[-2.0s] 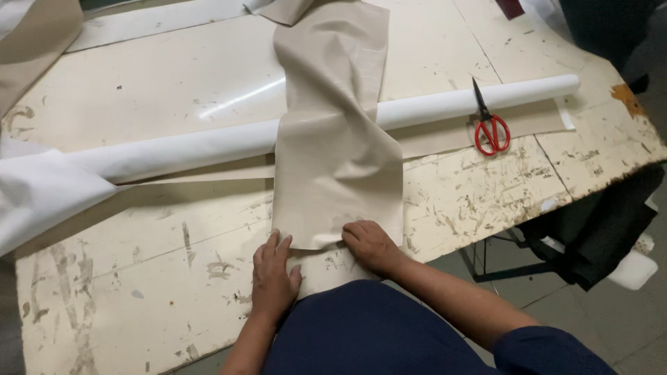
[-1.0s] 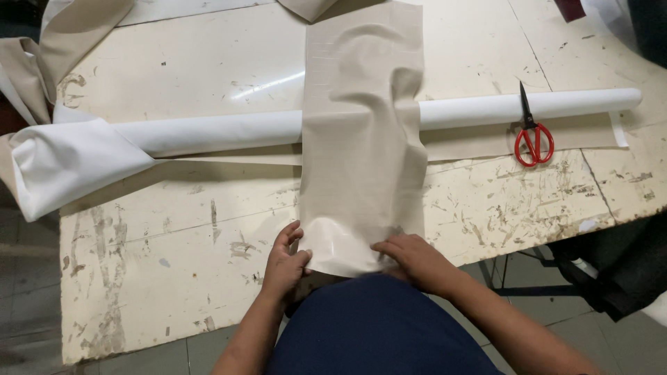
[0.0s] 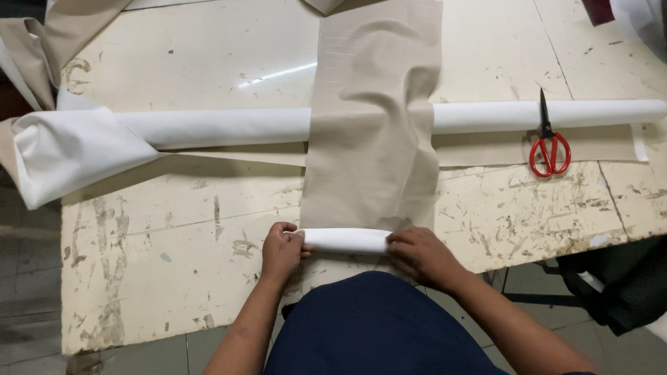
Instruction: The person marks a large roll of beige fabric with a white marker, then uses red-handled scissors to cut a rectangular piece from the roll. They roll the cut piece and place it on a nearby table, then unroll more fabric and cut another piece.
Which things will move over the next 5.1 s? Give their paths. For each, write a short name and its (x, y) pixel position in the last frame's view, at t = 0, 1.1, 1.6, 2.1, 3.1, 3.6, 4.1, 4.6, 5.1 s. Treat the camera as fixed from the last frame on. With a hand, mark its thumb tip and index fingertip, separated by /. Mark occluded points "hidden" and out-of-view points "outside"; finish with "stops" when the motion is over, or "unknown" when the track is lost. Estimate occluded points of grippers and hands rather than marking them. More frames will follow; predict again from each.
cut strip of beige fabric: (372, 141) (374, 122) (375, 106) outside (354, 158) (349, 134) (345, 113) (373, 110) (346, 170)
left hand: (301, 231)/(296, 227) (299, 230)/(286, 214) (294, 233)/(285, 221) (292, 231)/(286, 220) (317, 265)/(313, 254) (290, 248)/(288, 238) (285, 247)/(286, 241) (270, 241)/(278, 234) (304, 287)/(298, 262)
right hand: (393, 259)/(389, 249) (376, 225)/(379, 212) (377, 203)/(380, 186) outside (386, 265)/(382, 253) (371, 239)/(367, 224) (359, 195)/(355, 175) (427, 188)/(426, 159) (364, 262)/(360, 248)

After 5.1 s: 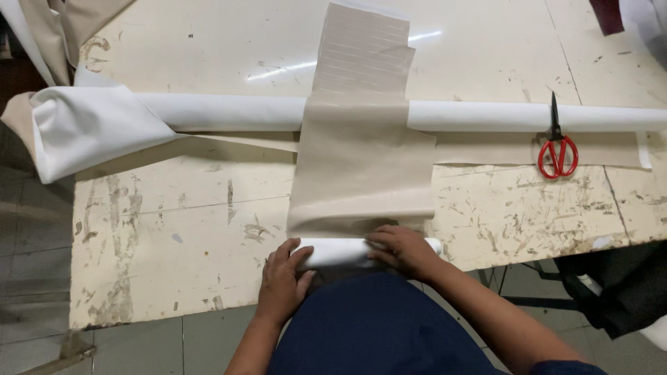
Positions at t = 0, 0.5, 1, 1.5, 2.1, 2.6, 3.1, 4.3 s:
cut strip of beige fabric: (360, 161) (361, 168) (359, 172) (362, 148) (360, 105) (398, 163) (373, 198) (437, 77)
left hand: (313, 274)/(308, 250) (298, 264)/(294, 246) (298, 251)/(290, 236) (275, 252)/(261, 237) (280, 255)/(268, 244) (278, 254)/(268, 242) (293, 263)/(289, 249) (270, 252)/(270, 244)
right hand: (373, 252)/(370, 239) (410, 269)/(417, 267) (393, 282)/(391, 264) (368, 238)/(369, 218) (381, 129)/(383, 113) (416, 234)/(419, 215) (391, 254)/(389, 237) (453, 98)/(468, 79)

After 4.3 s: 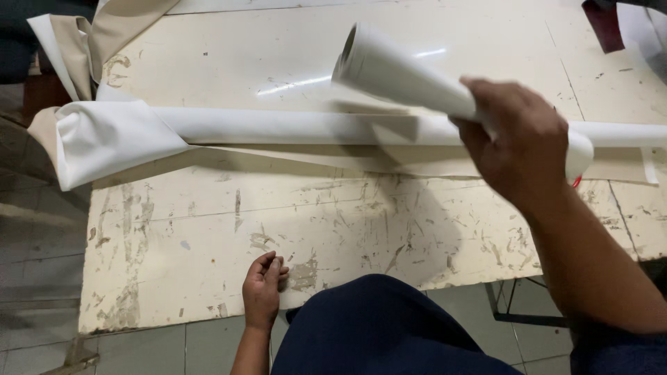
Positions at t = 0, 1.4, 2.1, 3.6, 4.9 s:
cut strip of beige fabric: (438, 94) (391, 234) (395, 172) (295, 262) outside
left hand: (275, 262)/(275, 254) (329, 259)/(317, 252) (297, 258)/(295, 253) (269, 283)/(265, 254) outside
right hand: (454, 113)/(467, 96) (377, 291)/(370, 271) (380, 220)/(385, 188) (316, 247)/(318, 224) (211, 252)/(216, 218)

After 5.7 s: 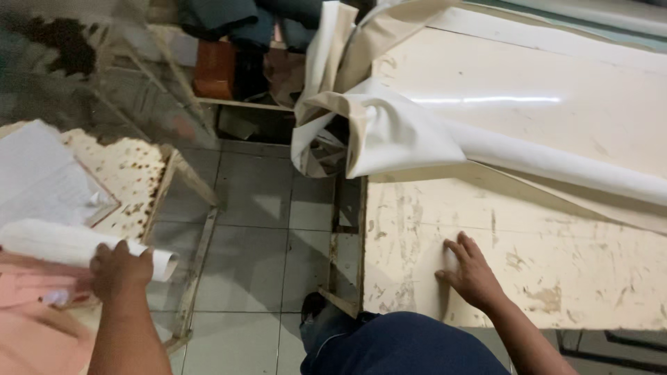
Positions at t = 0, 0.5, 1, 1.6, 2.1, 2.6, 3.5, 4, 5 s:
cut strip of beige fabric: (85, 250) hidden hidden hidden (150, 262) stops
large roll of beige fabric with white backing: (558, 165) (558, 165) (558, 165) (558, 165) (570, 175) (530, 177) (552, 176) (566, 170) (574, 177)
red-handled scissors: outside outside outside outside (540, 255) (516, 260) stops
left hand: (159, 240)/(125, 231) (338, 206)/(321, 183) (367, 192)/(343, 180) (411, 209)/(385, 201) (398, 146)/(378, 131) (362, 109)/(351, 112) (413, 234)/(393, 234) (376, 158)/(341, 153) (398, 341)/(386, 329)
right hand: (437, 272)/(446, 237) (440, 284)/(446, 250) (666, 238)/outside outside (558, 273)/(556, 256) (538, 208)/(545, 179) (586, 202)/(591, 171) (553, 174)/(559, 149) (553, 177)/(562, 155)

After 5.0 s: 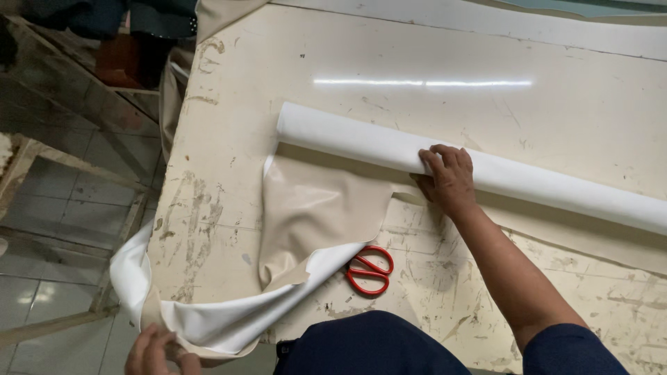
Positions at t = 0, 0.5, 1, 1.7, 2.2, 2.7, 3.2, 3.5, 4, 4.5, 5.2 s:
large roll of beige fabric with white backing: (469, 175) (472, 124) (496, 80) (504, 110) (508, 113) (500, 104) (489, 115) (474, 116) (469, 150) (461, 147) (448, 129)
red-handled scissors: (365, 268) (365, 268) (365, 268) (365, 276) (416, 295) (445, 277) (433, 261) (441, 265) (462, 231) (461, 170) (463, 143)
left hand: (182, 346)/(170, 332) (240, 327)/(226, 286) (243, 301)/(231, 261) (287, 316)/(276, 271) (285, 335)/(295, 317) (342, 288)/(328, 263) (280, 278)/(270, 274) (264, 293)/(271, 279) (280, 355)/(268, 333) (245, 343)/(244, 335) (253, 339)/(251, 333)
right hand: (414, 175)/(422, 150) (404, 145)/(411, 124) (443, 62)/(486, 17) (373, 295)/(370, 268) (443, 316)/(441, 302) (457, 295)/(463, 280) (445, 273)/(453, 262) (449, 277)/(456, 264) (468, 246)/(475, 226) (468, 188)/(473, 170) (469, 155)/(474, 137)

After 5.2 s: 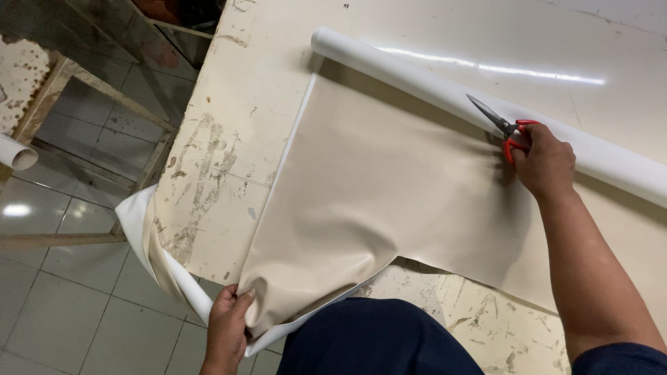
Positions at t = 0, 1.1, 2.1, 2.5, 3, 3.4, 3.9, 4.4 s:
large roll of beige fabric with white backing: (495, 115) (533, 81) (556, 109) (552, 113) (552, 111) (524, 118) (501, 129) (480, 192)
red-handled scissors: (510, 131) (527, 97) (468, 234) (456, 246) (525, 144) (523, 158) (522, 132) (501, 184)
left hand: (249, 290)/(249, 285) (266, 231)/(257, 215) (383, 249)/(387, 231) (378, 250)/(388, 227) (373, 253)/(383, 228) (369, 260)/(385, 230) (365, 261)/(381, 234) (365, 272)/(382, 235)
right hand: (514, 146)/(525, 126) (524, 113)/(542, 97) (458, 247)/(469, 236) (452, 257)/(464, 263) (522, 166)/(540, 137) (509, 172)/(518, 164) (516, 145)/(544, 127) (495, 197)/(521, 177)

